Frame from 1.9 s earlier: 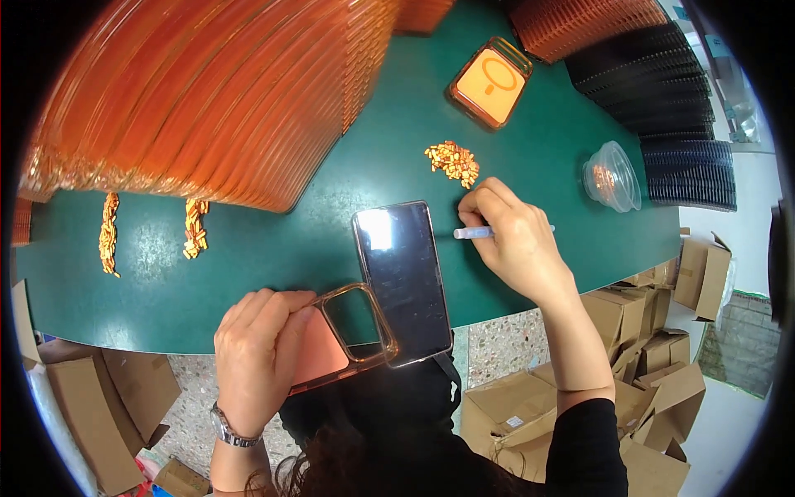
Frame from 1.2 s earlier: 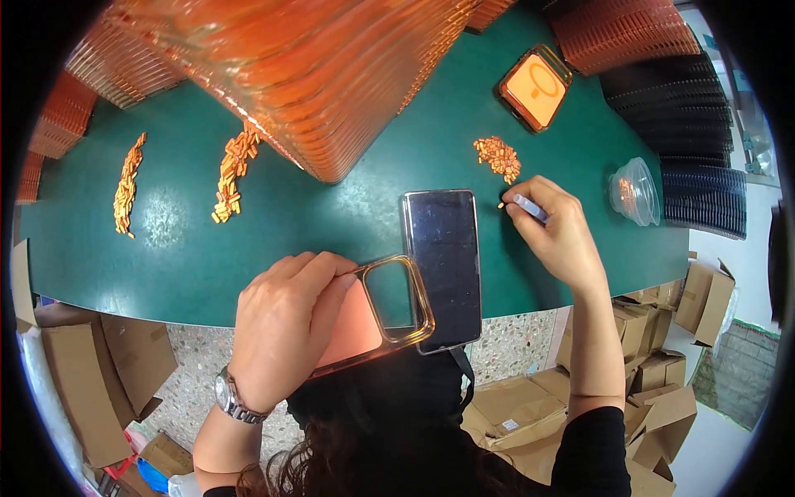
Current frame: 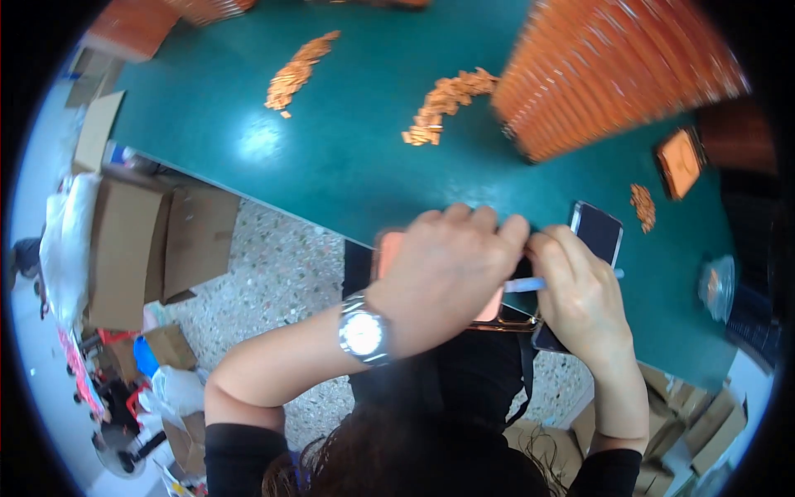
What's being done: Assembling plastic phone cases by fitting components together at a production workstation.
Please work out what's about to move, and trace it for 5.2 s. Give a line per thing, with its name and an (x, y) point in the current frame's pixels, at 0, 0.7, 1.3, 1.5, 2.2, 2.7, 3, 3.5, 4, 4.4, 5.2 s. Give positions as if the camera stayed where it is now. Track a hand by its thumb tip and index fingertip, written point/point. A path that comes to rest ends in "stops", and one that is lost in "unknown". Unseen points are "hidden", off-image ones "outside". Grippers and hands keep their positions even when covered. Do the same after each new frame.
orange phone case with clear rim: (482, 302) (477, 297) (470, 295) (417, 293) (385, 296) (383, 285) (383, 283) (383, 280) (405, 278) (424, 279) (432, 288)
pale blue pen-shaped tool: (553, 281) (585, 275) (578, 269) (513, 214) (506, 210) (477, 191) (472, 202) (474, 200) (490, 239) (504, 236) (522, 240)
left hand: (510, 253)/(494, 247) (499, 247)/(480, 245) (485, 262)/(473, 249) (406, 267)/(405, 253) (375, 266)/(380, 253) (381, 246)/(376, 238) unknown
right hand: (536, 271)/(534, 245) (533, 271)/(536, 228) (527, 266)/(536, 224) (478, 212)/(446, 160) (475, 200)/(468, 178) (460, 195)/(465, 189) (437, 204)/(435, 194) (441, 201)/(439, 189) (449, 247)/(453, 238) (470, 239)/(473, 229) (465, 246)/(472, 219)

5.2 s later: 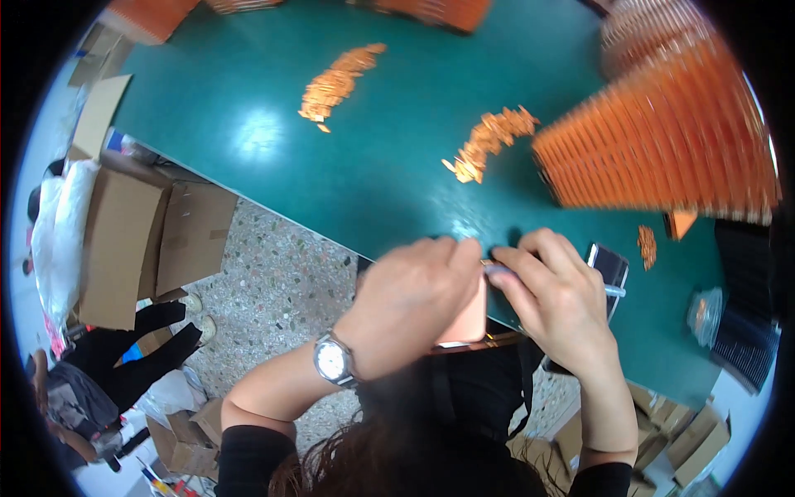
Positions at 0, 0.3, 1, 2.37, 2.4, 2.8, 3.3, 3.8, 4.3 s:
orange phone case with clear rim: (465, 318) (453, 311) (448, 311) (490, 314) (489, 313) (490, 313) (491, 312) (491, 306) (585, 320)
pale blue pen-shaped tool: (549, 280) (406, 153) (359, 123) (561, 279) (560, 278) (561, 278) (585, 280) (581, 284) (690, 330)
left hand: (469, 278)/(454, 273) (433, 292)/(442, 274) (431, 295)/(438, 275) (497, 267)/(487, 261) (498, 267)/(487, 261) (494, 270)/(488, 258) (499, 272)/(495, 260) (497, 264)/(489, 256) (562, 406)/(540, 284)
right hand: (497, 281)/(505, 257) (380, 149)/(379, 137) (350, 127)/(358, 125) (531, 277)/(530, 262) (531, 276)/(530, 262) (529, 274)/(534, 263) (541, 284)/(546, 254) (523, 280)/(525, 258) (649, 314)/(695, 315)

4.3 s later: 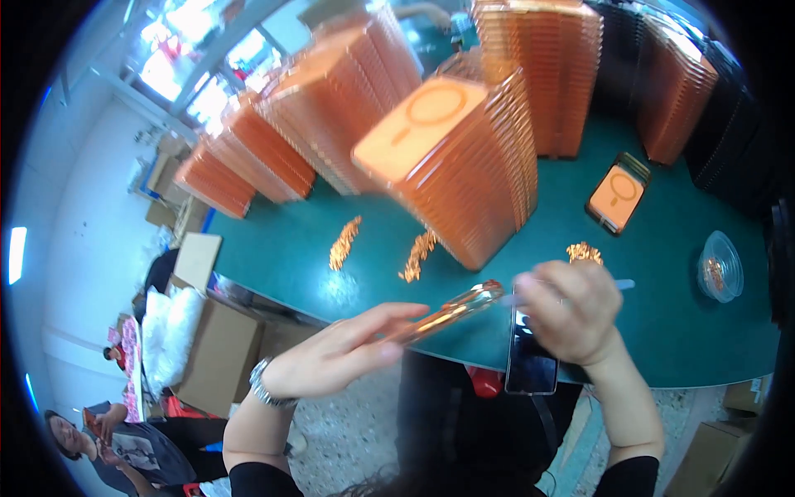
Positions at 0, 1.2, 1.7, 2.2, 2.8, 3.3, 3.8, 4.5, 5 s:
orange phone case with clear rim: (437, 318) (625, 189) (617, 199) stops
orange phone case with clear rim: (422, 124) hidden (616, 176) (434, 347) (469, 349) (467, 348) (462, 350) (443, 350) (419, 333)
pale blue pen-shaped tool: (566, 292) (643, 274) (654, 278) (639, 299) (616, 307) (602, 311) (522, 316) (522, 301) (533, 327)
left hand: (401, 353)/(417, 310) (630, 186)/(610, 134) (641, 182)/(613, 133) (407, 319)/(412, 308) (458, 327)/(465, 316) (464, 319)/(463, 314) (465, 317)/(457, 315) (446, 319)/(445, 320) (405, 301)/(417, 293)
right hand: (516, 302)/(517, 277) (614, 269)/(620, 266) (626, 273)/(633, 263) (619, 302)/(593, 279) (600, 301)/(604, 300) (587, 295)/(589, 290) (488, 331)/(496, 315) (492, 310)/(492, 289) (506, 329)/(505, 322)

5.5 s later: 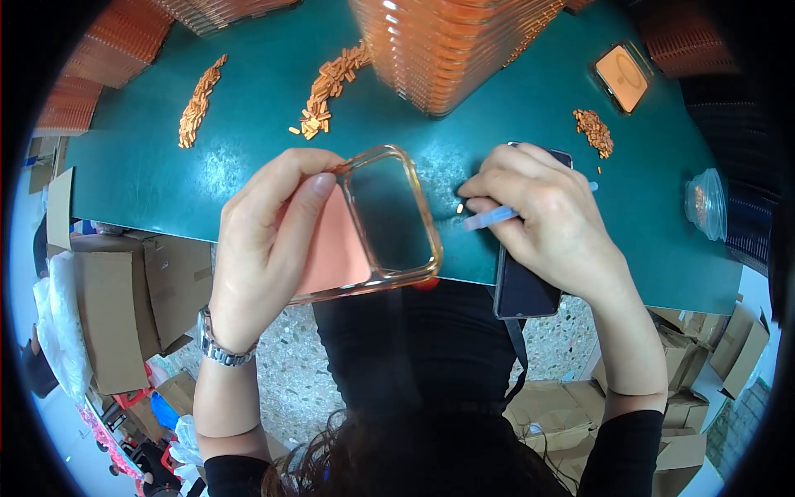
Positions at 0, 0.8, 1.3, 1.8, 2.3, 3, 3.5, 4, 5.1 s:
orange phone case with clear rim: (342, 234) (402, 260) (401, 265) (403, 267) (385, 281) (270, 306) (355, 291) (401, 280) (368, 268)
pale blue pen-shaped tool: (515, 211) (502, 211) (486, 217) (521, 211) (491, 211) (348, 149) (438, 215) (486, 217) (371, 205)
left hand: (319, 177)/(333, 169) (404, 210)/(399, 203) (408, 212)/(388, 209) (413, 214)/(391, 213) (392, 235)/(378, 227) (253, 272)/(252, 258) (345, 234)/(331, 233) (403, 226)/(384, 221) (356, 250)/(346, 235)
right hand: (480, 206)/(481, 197) (455, 211)/(455, 199) (444, 211)/(439, 198) (453, 221)/(442, 184) (423, 230)/(421, 196) (326, 147)/(325, 141) (385, 228)/(378, 210) (435, 233)/(448, 215) (340, 197)/(315, 153)

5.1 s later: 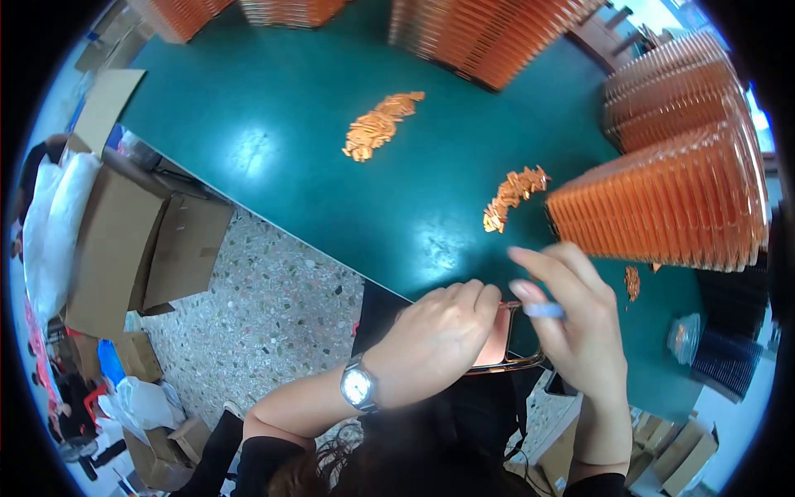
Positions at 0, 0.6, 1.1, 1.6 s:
pale blue pen-shaped tool: (547, 311) (424, 191) (411, 189) (406, 197)
left hand: (486, 324)/(483, 311) (474, 319)/(488, 294) (470, 316)/(479, 296) (465, 313)/(472, 297)
right hand: (520, 294)/(517, 257) (386, 194)/(374, 184) (380, 196)/(380, 189) (371, 203)/(375, 199)

